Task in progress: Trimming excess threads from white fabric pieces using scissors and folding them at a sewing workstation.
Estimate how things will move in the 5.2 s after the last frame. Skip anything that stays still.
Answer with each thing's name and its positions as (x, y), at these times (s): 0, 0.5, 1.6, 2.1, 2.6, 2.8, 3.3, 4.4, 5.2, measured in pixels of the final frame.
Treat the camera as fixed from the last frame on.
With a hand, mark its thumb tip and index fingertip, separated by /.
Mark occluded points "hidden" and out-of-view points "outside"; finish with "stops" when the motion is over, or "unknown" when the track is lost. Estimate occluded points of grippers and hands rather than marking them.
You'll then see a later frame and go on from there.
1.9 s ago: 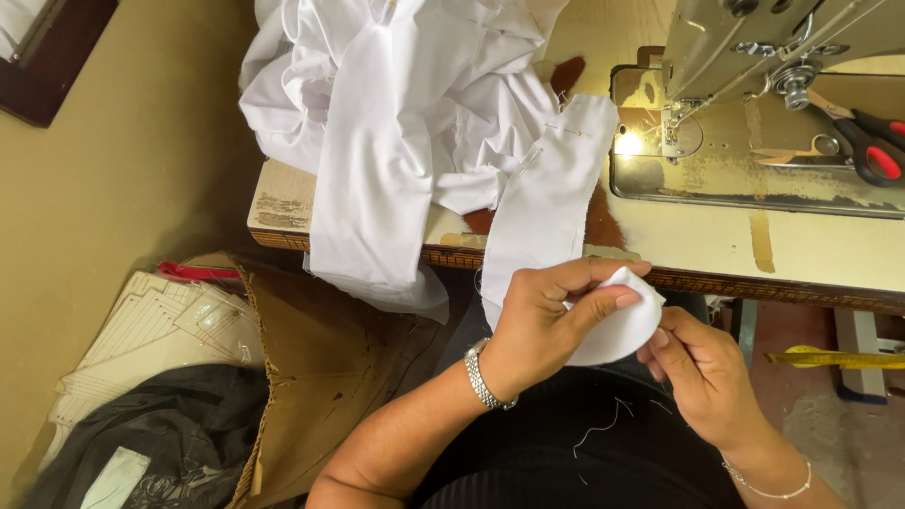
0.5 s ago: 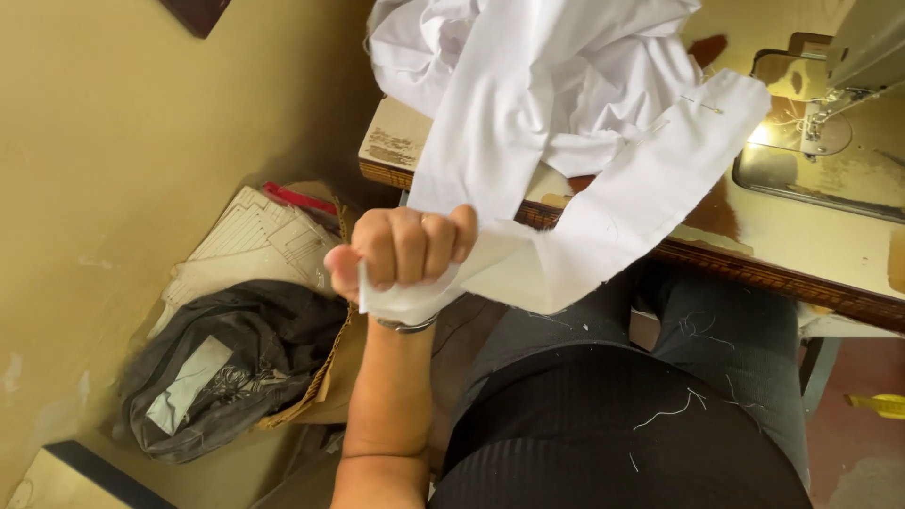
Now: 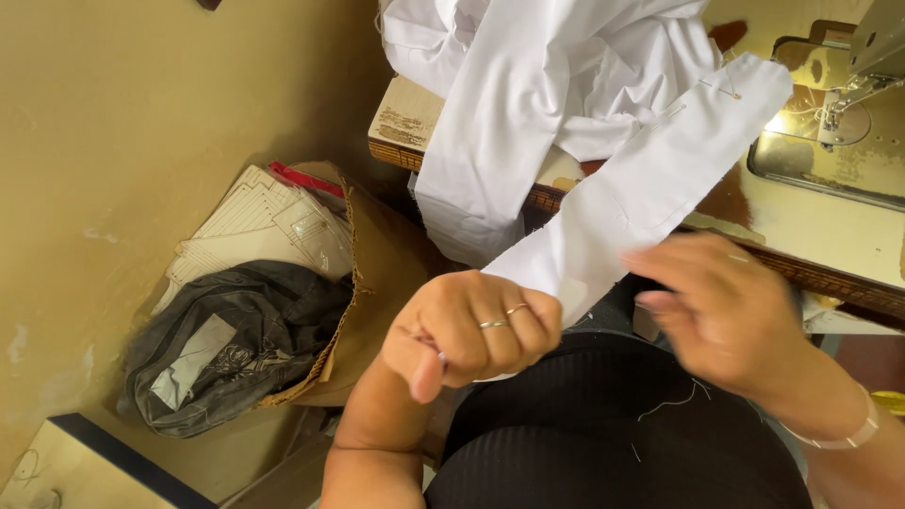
white fabric strip with pins: (594, 233) (586, 242) (581, 218) (593, 209) (596, 233) (563, 234) (607, 160) (637, 173) (630, 177)
left hand: (425, 392)/(440, 361) (526, 274)/(522, 224) (441, 244)/(442, 256) (449, 233)/(450, 244) (501, 220)/(499, 214) (533, 244)/(523, 220) (524, 154)/(535, 158) (618, 170)/(607, 176) (623, 174)/(622, 171)
right hand: (650, 296)/(630, 263) (558, 209)/(551, 205) (732, 366)/(708, 346) unknown

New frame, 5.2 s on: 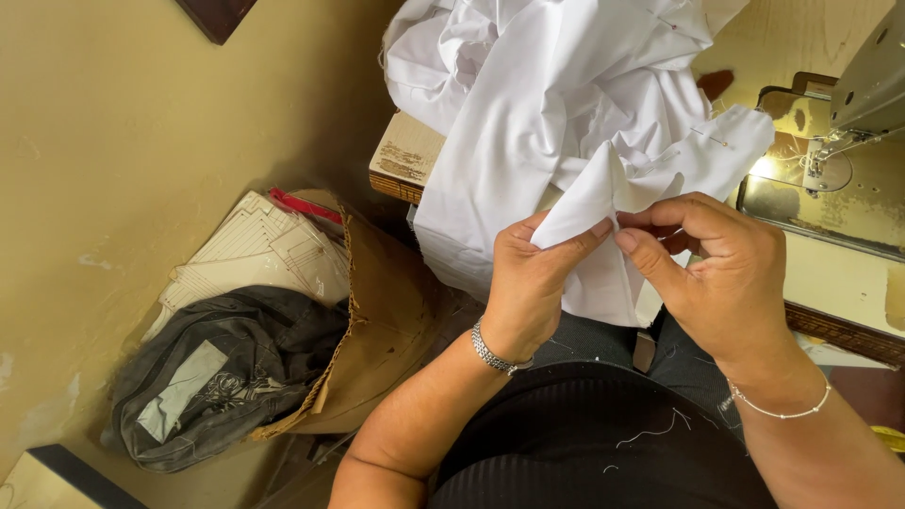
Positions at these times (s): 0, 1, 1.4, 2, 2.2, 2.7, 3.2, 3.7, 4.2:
left hand: (608, 225)/(608, 221) (579, 206)/(579, 181) (596, 222)/(600, 206) (588, 218)/(591, 210) (592, 218)/(596, 207) (594, 219)/(597, 214) (612, 240)/(602, 229) (622, 247)/(604, 230) (616, 247)/(601, 233)
right hand: (621, 233)/(633, 226) (726, 282)/(726, 267) (629, 254)/(630, 251) (651, 268)/(641, 256) (647, 276)/(640, 258) (646, 272)/(640, 259) (635, 261)/(639, 250) (644, 251)/(639, 248) (635, 256)/(637, 255)

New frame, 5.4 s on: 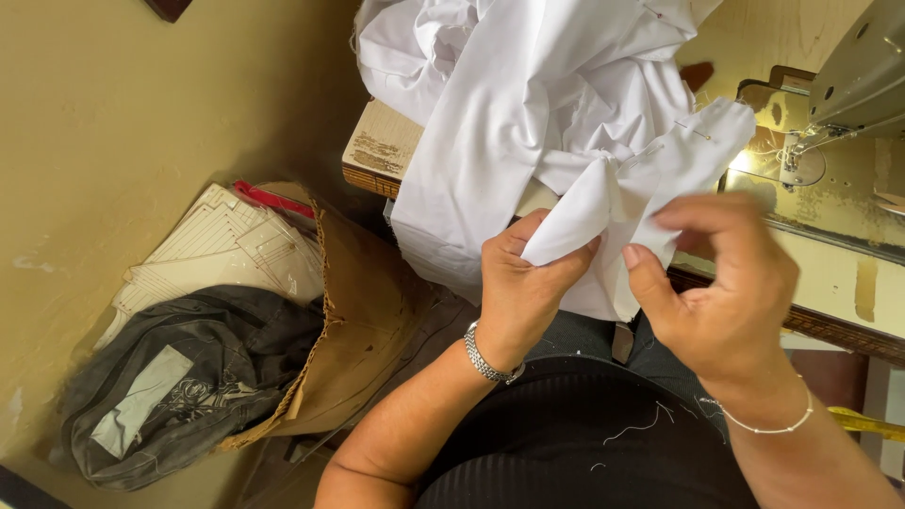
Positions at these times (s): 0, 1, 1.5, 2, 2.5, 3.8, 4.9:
white fabric strip with pins: (622, 219) (640, 249) (647, 244) (647, 223) (650, 230) (652, 223) (639, 220)
left hand: (598, 242)/(588, 235) (624, 282)/(612, 272) (630, 295)/(600, 309) (636, 248)/(598, 278) (632, 270)/(601, 287) (627, 248)/(622, 262) (618, 246)/(616, 227)
right hand: (631, 242)/(665, 219) (630, 292)/(646, 159) (674, 225)/(735, 138) (645, 250)/(664, 125) (670, 264)/(681, 133) (671, 239)/(650, 176) (664, 234)/(680, 139)

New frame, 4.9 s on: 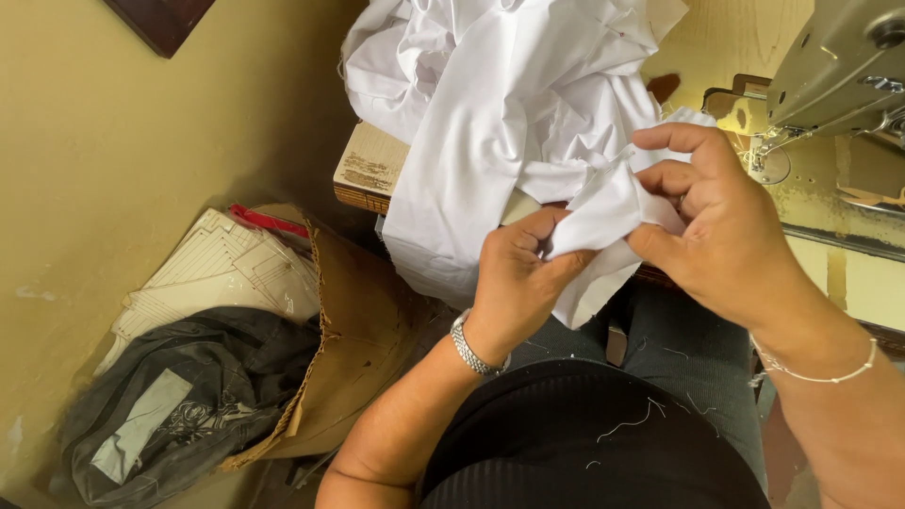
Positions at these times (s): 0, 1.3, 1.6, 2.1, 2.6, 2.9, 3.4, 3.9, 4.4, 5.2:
white fabric strip with pins: (608, 223) (536, 210) (545, 212) (549, 217) (542, 220) (526, 227) (509, 218) (492, 215) (493, 221) (506, 223)
left hand: (591, 249)/(589, 231) (517, 218)/(498, 202) (524, 220)/(506, 236) (517, 235)/(492, 260) (499, 236)/(470, 269) (536, 260)/(515, 240) (488, 236)/(457, 195) (485, 222)/(467, 194) (487, 229)/(472, 223) (490, 229)/(465, 197)
right hand: (632, 235)/(639, 146) (535, 228)/(515, 201) (552, 234)/(538, 229) (566, 254)/(552, 243) (565, 260)/(556, 245) (559, 258)/(562, 250) (568, 225)/(568, 219) (525, 250)/(505, 223) (517, 235)/(521, 239) (552, 251)/(575, 259)

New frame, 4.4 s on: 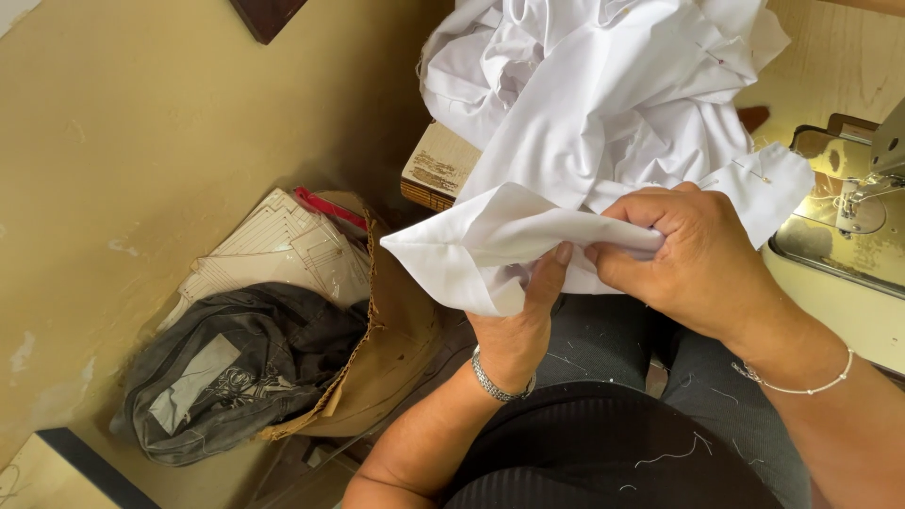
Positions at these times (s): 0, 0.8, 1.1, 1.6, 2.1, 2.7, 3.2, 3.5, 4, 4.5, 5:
white fabric strip with pins: (568, 238) (581, 241) (583, 238) (585, 249) (585, 252) (600, 297) (647, 297) (655, 287) (657, 272) (623, 300) (590, 281)
left hand: (563, 244)/(548, 237) (568, 245)/(547, 210) (579, 250)/(552, 216) (568, 248)/(546, 220) (556, 246)/(533, 219) (564, 318)/(507, 262) (579, 276)/(608, 279) (577, 278)/(586, 274) (632, 309)/(620, 308) (604, 341)/(555, 315) (559, 305)/(529, 297)
right hand: (590, 254)/(594, 259) (621, 275)/(646, 286) (612, 275)/(602, 266) (631, 280)/(640, 288) (650, 283)/(639, 264) (691, 261)/(609, 257) (644, 339)/(626, 289) (674, 340)/(687, 304) (660, 357)/(689, 336) (647, 323)/(604, 267) (622, 288)/(615, 289)

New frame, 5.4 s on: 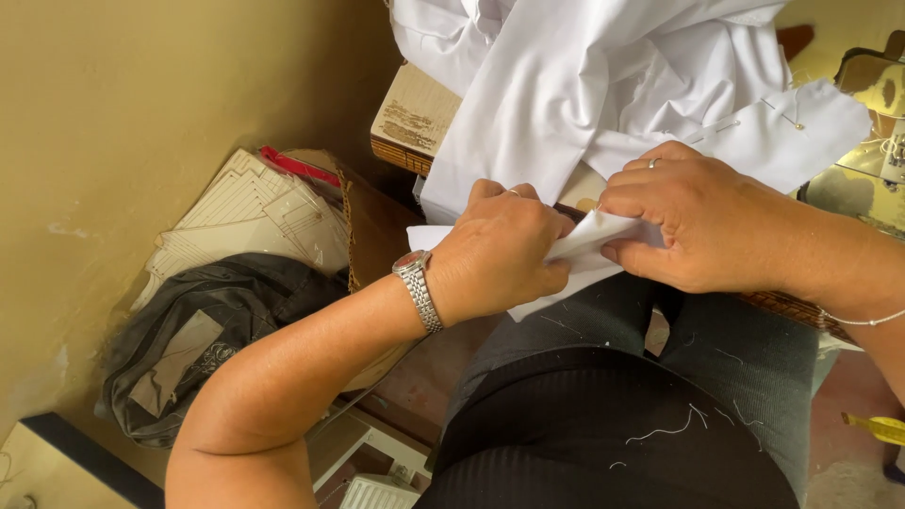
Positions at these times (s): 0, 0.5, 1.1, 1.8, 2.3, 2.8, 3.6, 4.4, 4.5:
white fabric strip with pins: (591, 240) (598, 238) (610, 234) (619, 209) (634, 203) (630, 216) (629, 206) (665, 189) (673, 186)
left hand: (552, 271)/(530, 261) (568, 263)/(536, 260) (570, 258)/(561, 258) (569, 255)/(547, 242) (614, 233)/(597, 236) (623, 253)/(589, 250) (598, 236)/(570, 238) (629, 226)/(591, 195) (659, 221)/(613, 209)
right hand: (606, 256)/(650, 239) (597, 259)/(608, 249) (635, 248)/(613, 225) (670, 213)/(671, 211) (670, 222)/(636, 195) (654, 249)/(621, 202) (661, 233)/(651, 175) (822, 164)/(851, 159) (797, 229)/(796, 241)

